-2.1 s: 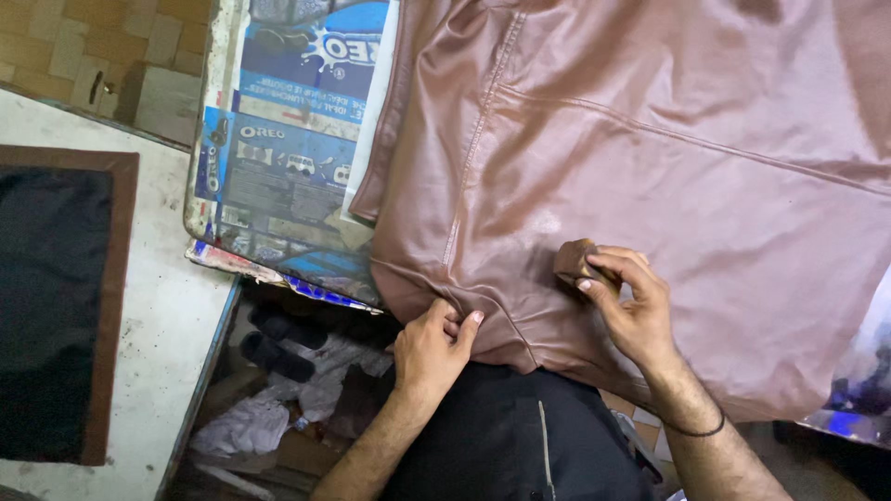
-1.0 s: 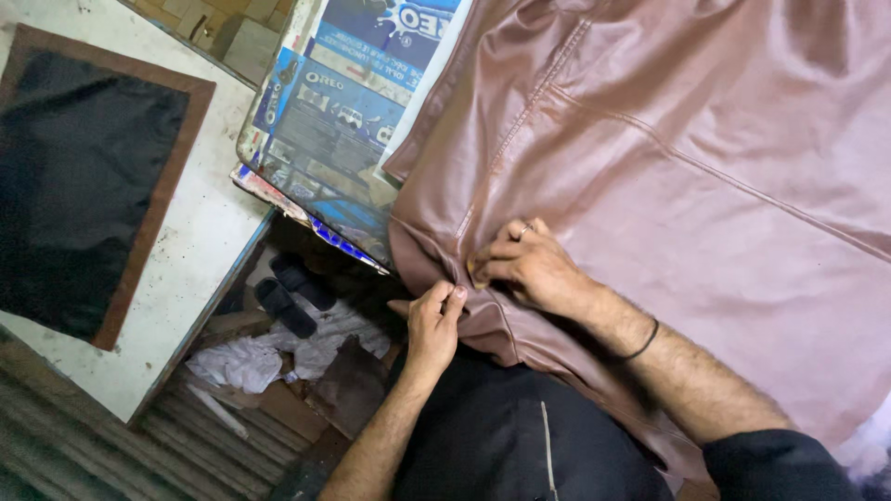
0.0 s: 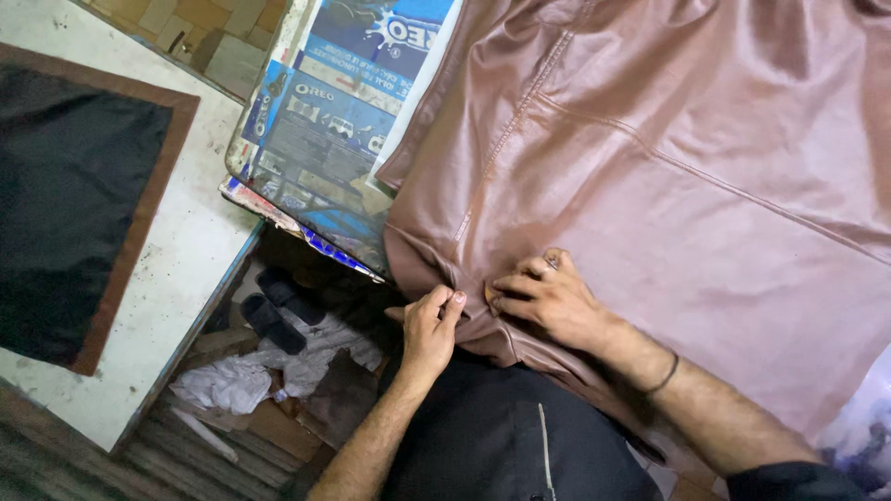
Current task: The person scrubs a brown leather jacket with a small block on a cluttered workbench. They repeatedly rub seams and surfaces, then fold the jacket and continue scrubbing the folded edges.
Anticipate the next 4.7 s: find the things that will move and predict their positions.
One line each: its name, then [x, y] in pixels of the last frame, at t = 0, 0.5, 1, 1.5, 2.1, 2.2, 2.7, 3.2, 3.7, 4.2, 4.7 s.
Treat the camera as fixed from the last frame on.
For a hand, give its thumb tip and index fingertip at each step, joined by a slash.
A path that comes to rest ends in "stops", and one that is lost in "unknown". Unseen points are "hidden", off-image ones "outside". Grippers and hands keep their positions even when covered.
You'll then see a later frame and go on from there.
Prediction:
brown leather jacket: [654, 170] [644, 168] [634, 155] [630, 156] [634, 155] [633, 153] [633, 157] [626, 147] [631, 148] stops
small brown-stained yellow sponge block: [496, 292] [519, 226] [456, 254] [426, 218] [430, 241] [455, 263] [482, 275] [462, 274] [492, 286] [510, 263] [433, 224]
left hand: [463, 290]/[453, 305] [459, 291]/[448, 306] [435, 261]/[430, 276] [421, 263]/[424, 278] [420, 262]/[423, 278] [421, 263]/[424, 278] [424, 259]/[425, 271] [444, 281]/[426, 266] [442, 281]/[422, 260] [428, 248]/[420, 261] [420, 251]/[422, 264]
right hand: [524, 303]/[496, 294] [524, 245]/[511, 233] [478, 268]/[460, 261] [448, 244]/[430, 232] [447, 260]/[430, 250] [474, 283]/[459, 278] [517, 298]/[487, 287] [486, 296]/[463, 284] [520, 305]/[492, 291] [529, 283]/[505, 273] [466, 254]/[443, 230]

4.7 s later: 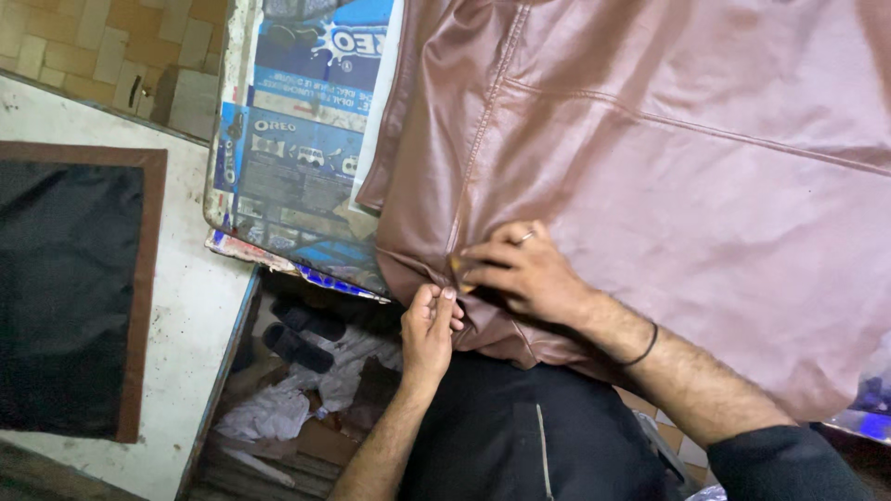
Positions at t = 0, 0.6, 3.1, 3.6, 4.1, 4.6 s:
brown leather jacket: [640, 139] [657, 133] [671, 115] stops
small brown-stained yellow sponge block: [464, 271] [571, 214] outside hidden hidden hidden
left hand: [449, 291]/[452, 302] [453, 294]/[453, 307] [411, 292]/[380, 254] [421, 277]/[384, 247] [419, 274]/[384, 245] [407, 279]/[380, 257]
right hand: [498, 289]/[472, 272] [578, 234]/[565, 221] outside outside outside outside

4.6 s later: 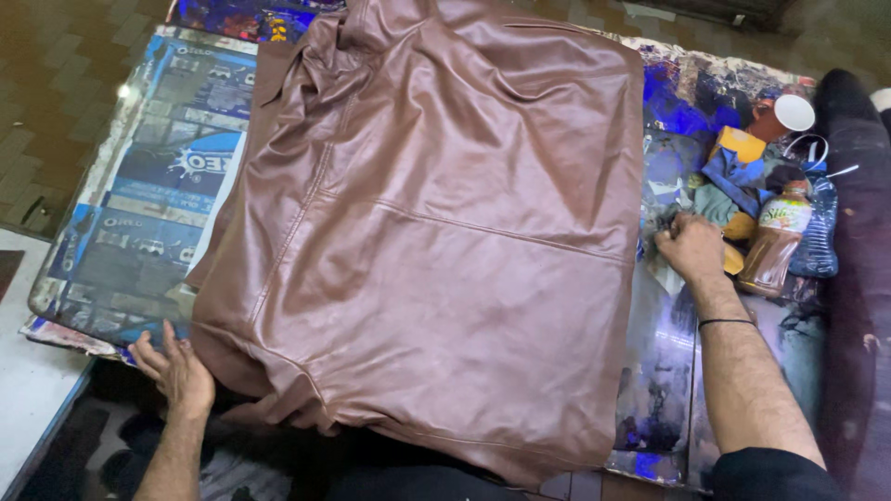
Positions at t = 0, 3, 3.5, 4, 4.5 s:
brown leather jacket: [439, 223] [439, 223] [439, 223] [447, 265] [468, 263]
left hand: [186, 332]/[164, 311] [108, 374]/[76, 352] [148, 217]/[146, 193] [201, 193]/[191, 169] [199, 215]/[197, 188]

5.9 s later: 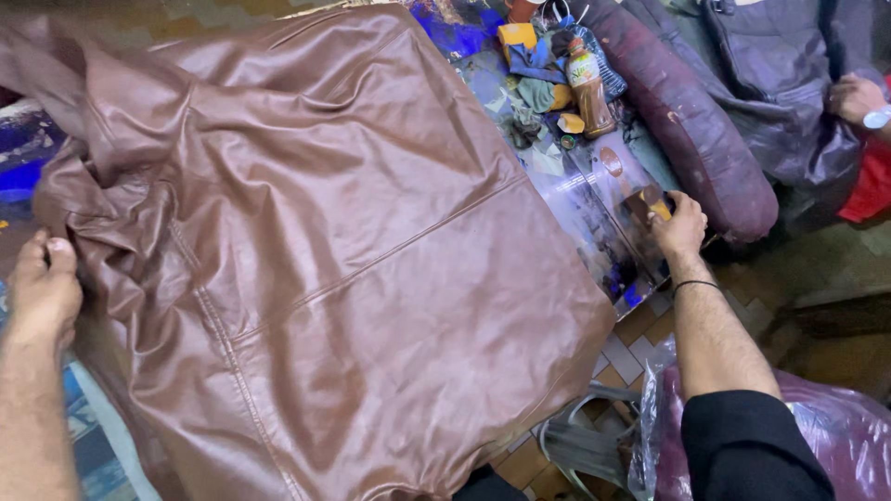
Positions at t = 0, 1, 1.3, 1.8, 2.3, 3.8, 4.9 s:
brown leather jacket: [334, 278] [367, 263] [346, 280] [255, 310] [190, 320] [221, 328] [188, 319]
small brown-stained yellow sponge block: [650, 207] [535, 277] [491, 303] [178, 251] [77, 266] [151, 219] [107, 230]
left hand: [63, 241]/[48, 231] [163, 243]/[158, 238] [159, 266]/[141, 235] [141, 302]/[107, 231] [139, 310]/[69, 246] [120, 306]/[89, 238] [139, 318]/[84, 246]

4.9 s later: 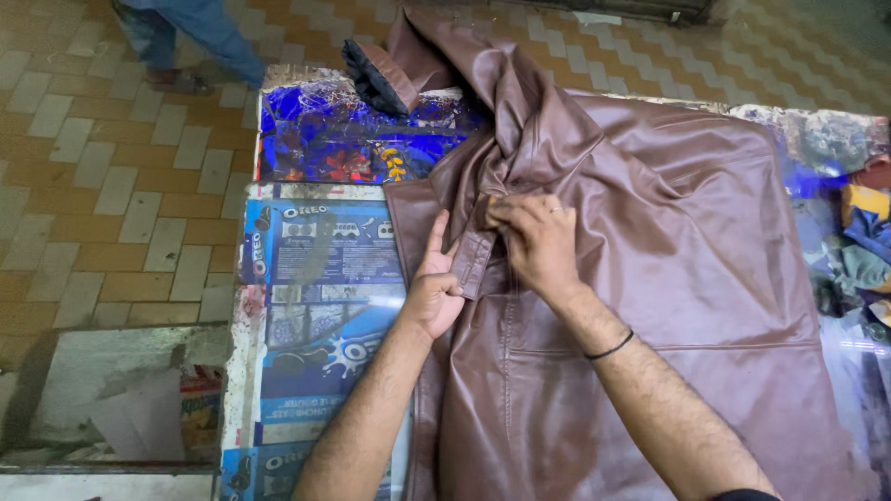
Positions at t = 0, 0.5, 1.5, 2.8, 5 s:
brown leather jacket: [620, 344] [629, 340] [627, 329] [623, 331] [640, 410]
small brown-stained yellow sponge block: [490, 212] [484, 234] [482, 260] [482, 226] outside
left hand: [460, 287]/[448, 208] [459, 296]/[445, 213] [412, 254]/[450, 219] [408, 259]/[463, 235] outside
right hand: [503, 233]/[488, 219] [494, 258]/[473, 254] [499, 273]/[486, 260] [489, 255]/[476, 240] outside

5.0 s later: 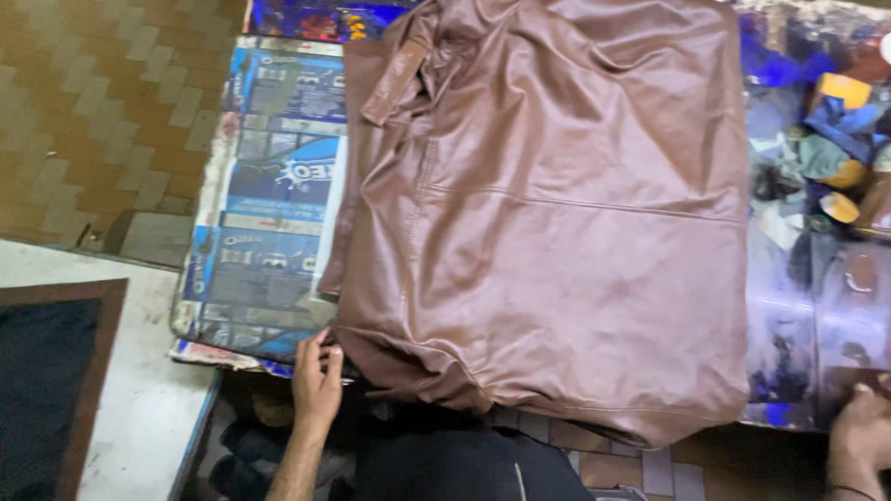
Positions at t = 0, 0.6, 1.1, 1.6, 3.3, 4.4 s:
small brown-stained yellow sponge block: [856, 384] [890, 405] outside outside outside hidden
left hand: [337, 349]/[331, 330] [311, 352]/[319, 331] [314, 352]/[320, 330] [319, 350]/[326, 329] [391, 272]/[380, 239] [313, 323]/[295, 299]
right hand: [856, 386]/[860, 373] [890, 424]/[889, 417] [872, 426]/[883, 428] outside [838, 178]/[848, 175] [687, 335]/[712, 326]

